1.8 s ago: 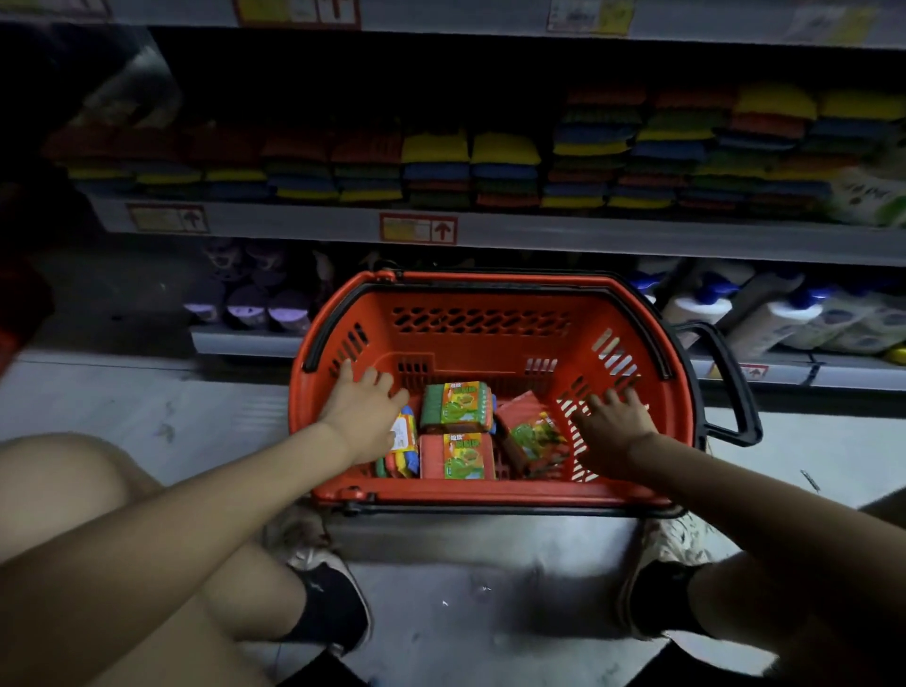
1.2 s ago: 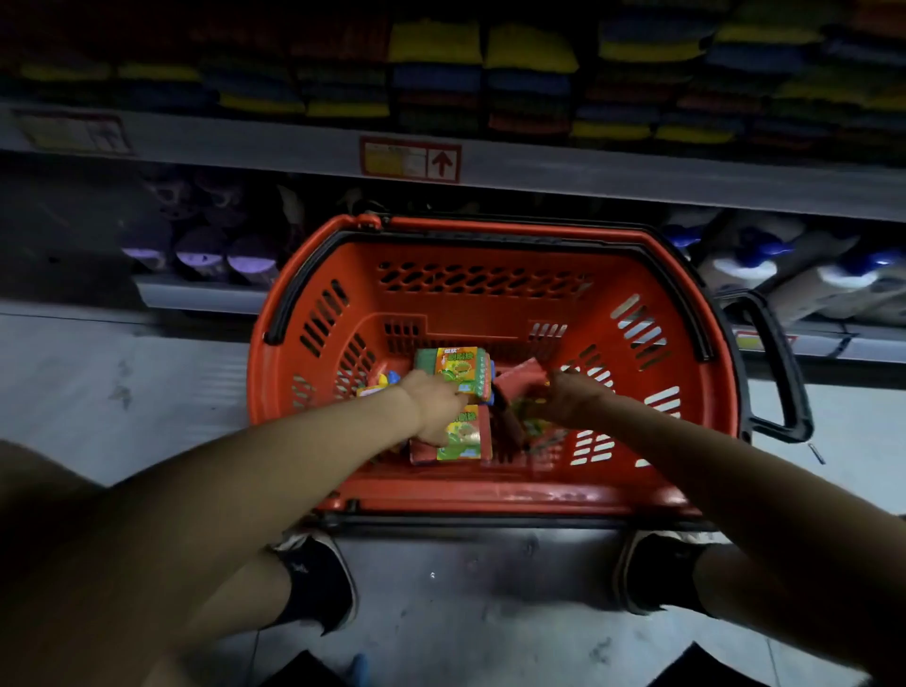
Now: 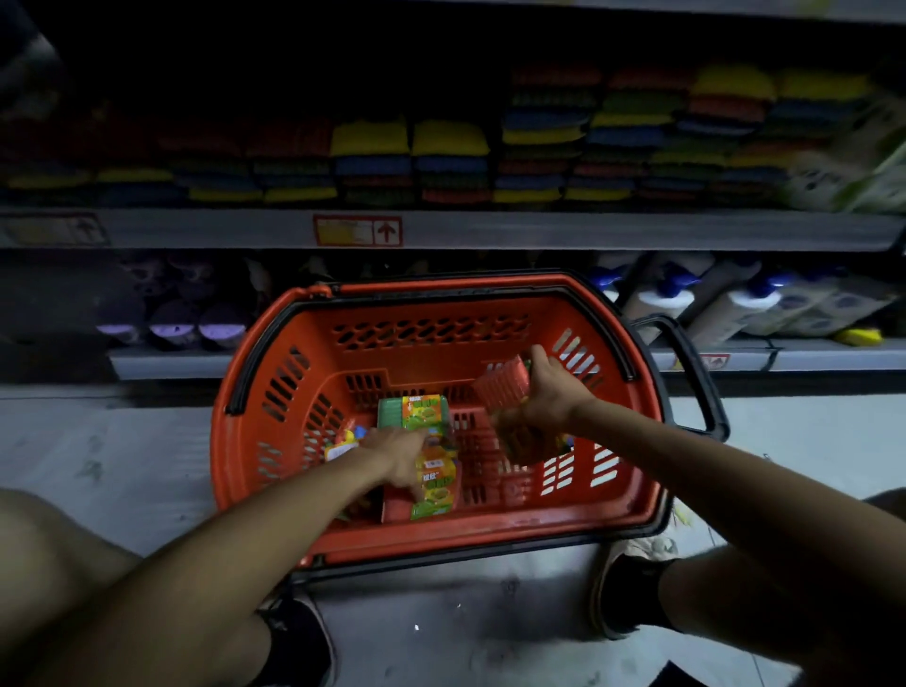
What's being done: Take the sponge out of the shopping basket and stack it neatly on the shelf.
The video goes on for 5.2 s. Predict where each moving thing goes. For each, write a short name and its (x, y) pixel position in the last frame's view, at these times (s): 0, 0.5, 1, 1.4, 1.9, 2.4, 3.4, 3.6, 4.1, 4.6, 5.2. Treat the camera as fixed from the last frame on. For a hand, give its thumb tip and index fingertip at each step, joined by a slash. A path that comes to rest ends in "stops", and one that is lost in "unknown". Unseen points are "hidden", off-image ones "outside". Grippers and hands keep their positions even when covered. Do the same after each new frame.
red-topped multicolor sponge pack: (423, 480) (461, 311) (464, 256) (469, 261) (429, 274) (417, 230) (428, 96) (441, 92) (455, 98) stops
red-topped multicolor sponge pack: (518, 408) (633, 240) (593, 203) (604, 180) (591, 240) (553, 262) (482, 277) (489, 253) (492, 227) (505, 256) (489, 247)
left hand: (425, 503)/(429, 436) (463, 363)/(451, 262) (484, 307)/(438, 219) (477, 273)/(434, 225) (413, 269)/(411, 266) (386, 216)/(384, 229) (380, 102)/(393, 134) (381, 135)/(407, 123) (405, 142)/(392, 125) (415, 154)/(409, 163) (411, 156)/(402, 155)
right hand: (489, 419)/(521, 366) (629, 195)/(634, 227) (582, 164)/(624, 218) (594, 131)/(613, 175) (592, 221)/(576, 224) (546, 176)/(521, 236) (446, 187)/(455, 120) (455, 165)/(464, 111) (462, 117)/(505, 112) (471, 144)/(504, 128) (459, 136)/(507, 122)

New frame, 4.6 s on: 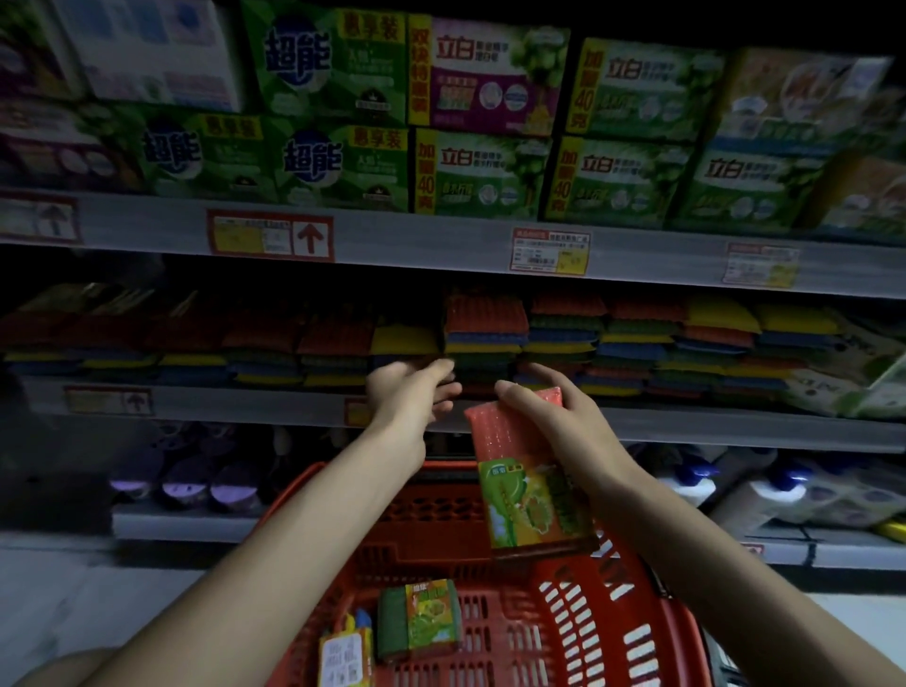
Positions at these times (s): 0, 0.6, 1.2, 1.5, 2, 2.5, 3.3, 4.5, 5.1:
red-topped multicolor sponge pack: (528, 473) (512, 459) (523, 453) (523, 427) (447, 417) (431, 425) (396, 389) (393, 316) (395, 317)
left hand: (446, 365)/(439, 369) (442, 363)/(434, 365) (436, 342)/(437, 359) (503, 419)/(486, 417) (421, 403)/(421, 400) (409, 408)/(414, 409) (368, 418)/(376, 420) (336, 315)/(341, 315) (367, 351)/(354, 338)
right hand: (499, 379)/(525, 353) (488, 369)/(527, 344) (509, 366)/(514, 384) (546, 347)/(509, 389) (494, 398)/(480, 396) (470, 416)/(463, 410) (416, 406)/(430, 403) (394, 388)/(427, 327) (395, 377)/(436, 324)

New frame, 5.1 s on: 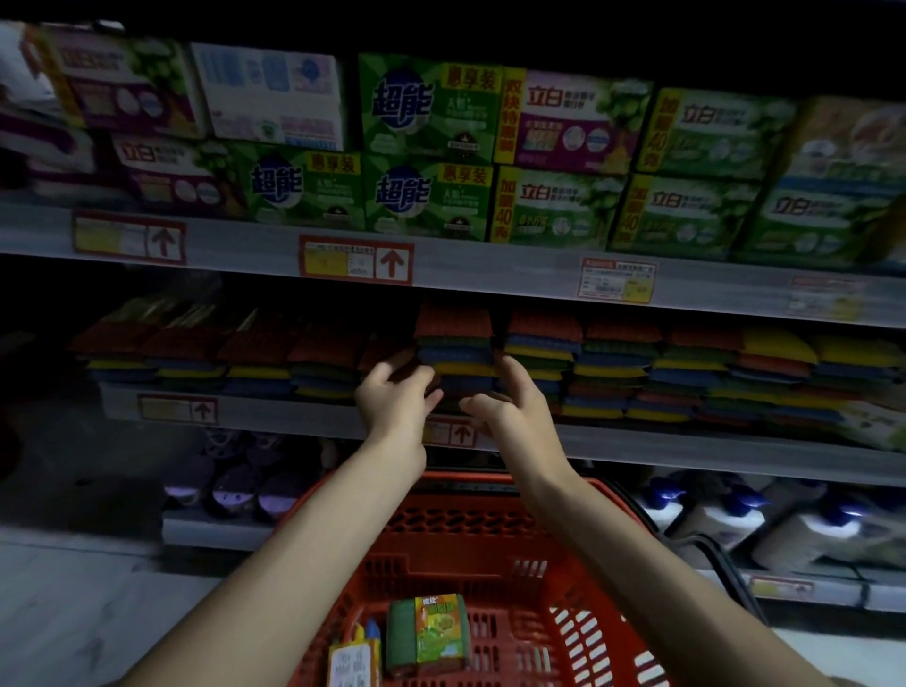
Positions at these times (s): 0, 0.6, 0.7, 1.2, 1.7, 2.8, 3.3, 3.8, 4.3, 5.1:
green-topped multicolor sponge pack: (354, 660) (354, 660) (354, 660) (354, 660) (354, 660) (354, 660) (354, 660) (354, 660) (354, 660) outside
green-topped multicolor sponge pack: (428, 632) (428, 632) (428, 632) (428, 632) (428, 632) (428, 632) (428, 632) (428, 632) (428, 632) (401, 647)
left hand: (430, 369)/(416, 356) (441, 376)/(419, 378) (442, 376)/(420, 377) (441, 376)/(432, 379) (445, 374)/(429, 376) (439, 505)/(444, 488) outside/(346, 600) (310, 678)/(337, 580) outside/(347, 616) outside/(359, 618)
right hand: (463, 395)/(497, 346) (533, 385)/(546, 388) (541, 384)/(554, 390) (536, 376)/(537, 383) (540, 378)/(540, 387) (493, 488)/(502, 461) outside/(545, 599) outside/(562, 622) outside/(472, 614) (407, 675)/(405, 605)

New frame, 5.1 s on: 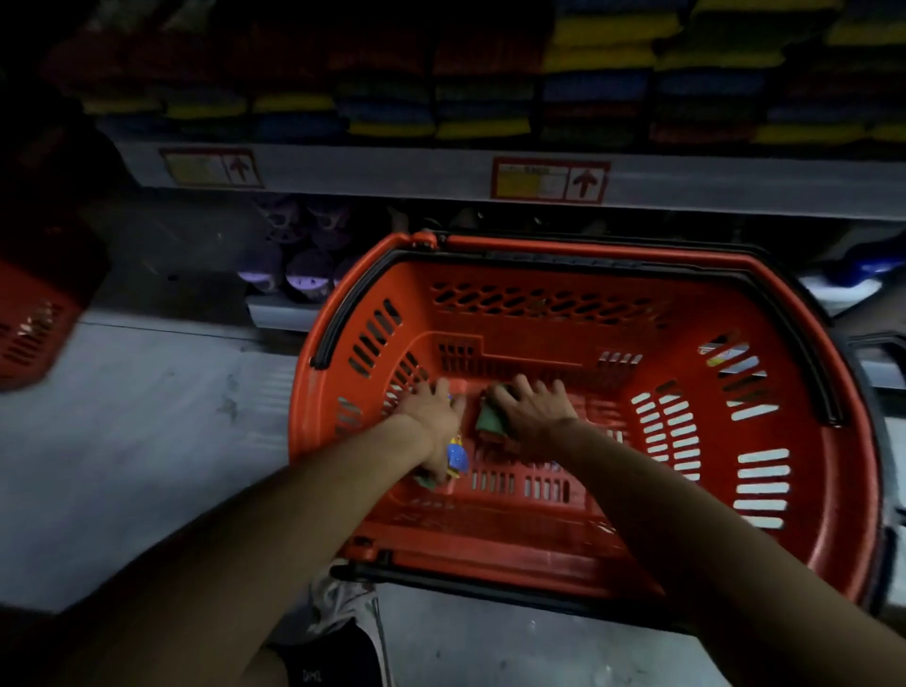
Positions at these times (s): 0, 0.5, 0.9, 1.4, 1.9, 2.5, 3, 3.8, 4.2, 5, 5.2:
green-topped multicolor sponge pack: (442, 456) (502, 308) (518, 214) (497, 254) (498, 236) (478, 212) (457, 190) (458, 103) (412, 70) outside outside
green-topped multicolor sponge pack: (505, 421) (630, 331) (890, 149) (614, 185) (699, 229) (687, 371) (601, 346) (556, 295) (559, 295) (518, 273) (527, 242)
left hand: (440, 479)/(453, 394) (528, 303)/(489, 297) (579, 181)/(511, 149) (528, 219)/(517, 209) (524, 270)/(453, 221) (472, 150)/(401, 124) (456, 120)/(418, 74) (483, 154)/(426, 145) (379, 108)/(356, 126) (368, 11)/(364, 27) (380, 18)/(374, 16)
right hand: (502, 440)/(496, 385) (605, 336)/(609, 250) unknown

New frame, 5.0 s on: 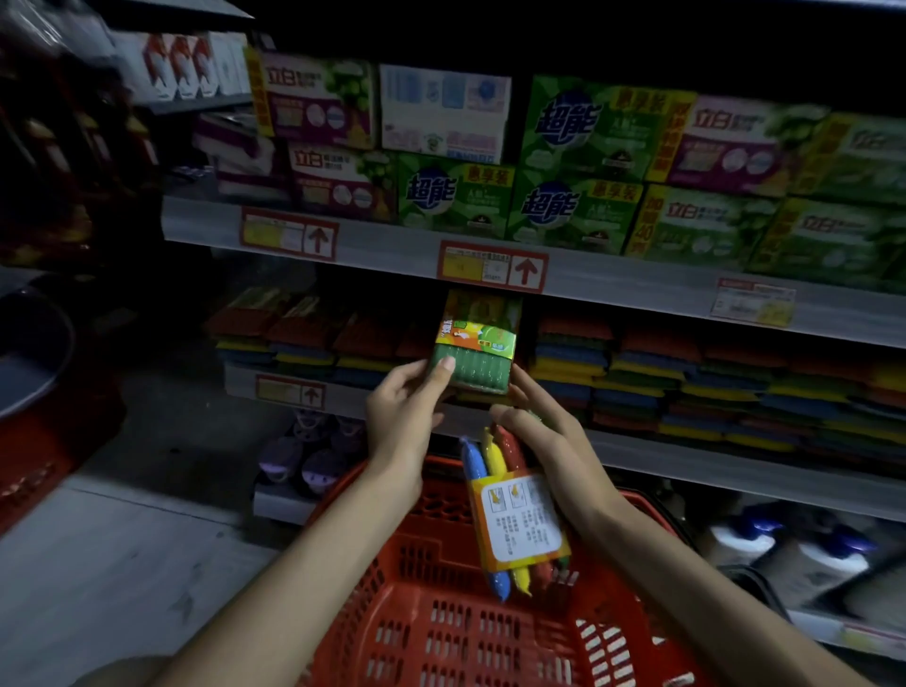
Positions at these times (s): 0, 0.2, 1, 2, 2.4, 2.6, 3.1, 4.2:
green-topped multicolor sponge pack: (477, 340) (484, 336) (496, 340) stops
green-topped multicolor sponge pack: (517, 513) (521, 489) (526, 471) (558, 509) (564, 517) (568, 516) (568, 510) (501, 459)
left hand: (445, 359)/(438, 359) (447, 357)/(440, 349) (473, 374)/(456, 370) (472, 373)/(464, 376) (466, 368)/(452, 368) (473, 360)/(472, 370) (479, 360)/(456, 355) (476, 438)/(465, 422)
right hand: (494, 412)/(505, 356) (503, 395)/(517, 348) (511, 376)/(536, 343) (545, 412)/(536, 413) (545, 419)/(539, 422) (550, 417)/(544, 422) (547, 406)/(543, 420) (555, 387)/(509, 422)

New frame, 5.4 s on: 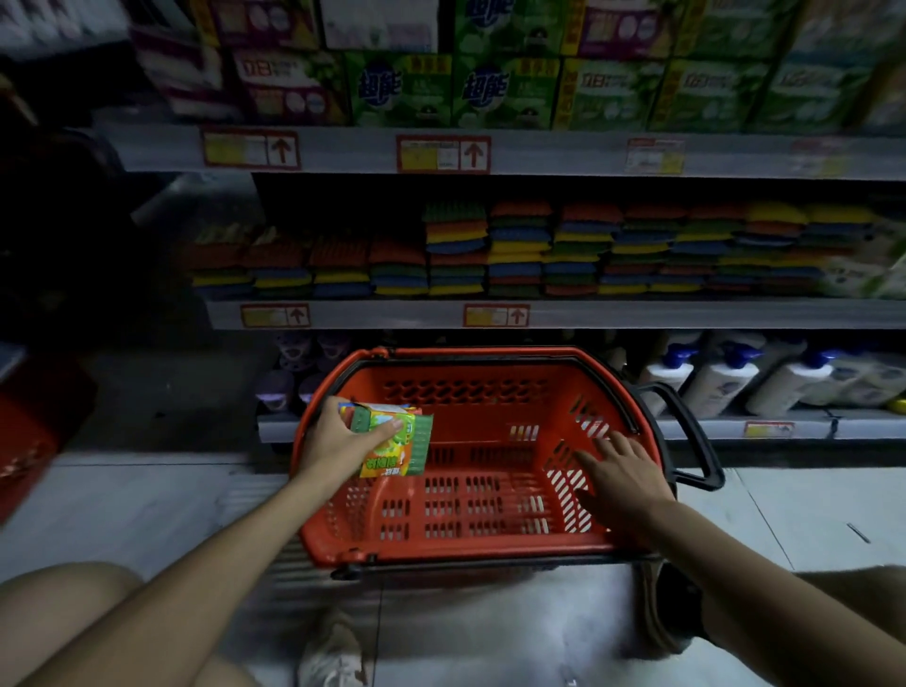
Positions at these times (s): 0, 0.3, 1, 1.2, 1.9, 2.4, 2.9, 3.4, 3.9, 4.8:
green-topped multicolor sponge pack: (388, 439) (395, 427) (404, 336) (401, 340) (380, 281) (356, 234) (381, 227) (384, 232) stops
left hand: (401, 421)/(360, 418) (403, 406)/(362, 397) (410, 299)/(392, 308) (405, 300)/(390, 312) (377, 297)/(370, 306) (341, 251)/(334, 269) (338, 239)/(341, 234) (374, 253)/(348, 262) (379, 265)/(371, 263) (379, 265)/(376, 261)
right hand: (573, 489)/(569, 439) (502, 451)/(506, 408) (430, 284)/(435, 252) (429, 295)/(425, 278) (404, 277)/(411, 290) (378, 273)/(387, 250) (382, 272)/(410, 229) (386, 270)/(415, 223) (445, 260)/(442, 260) (463, 260)/(483, 271)

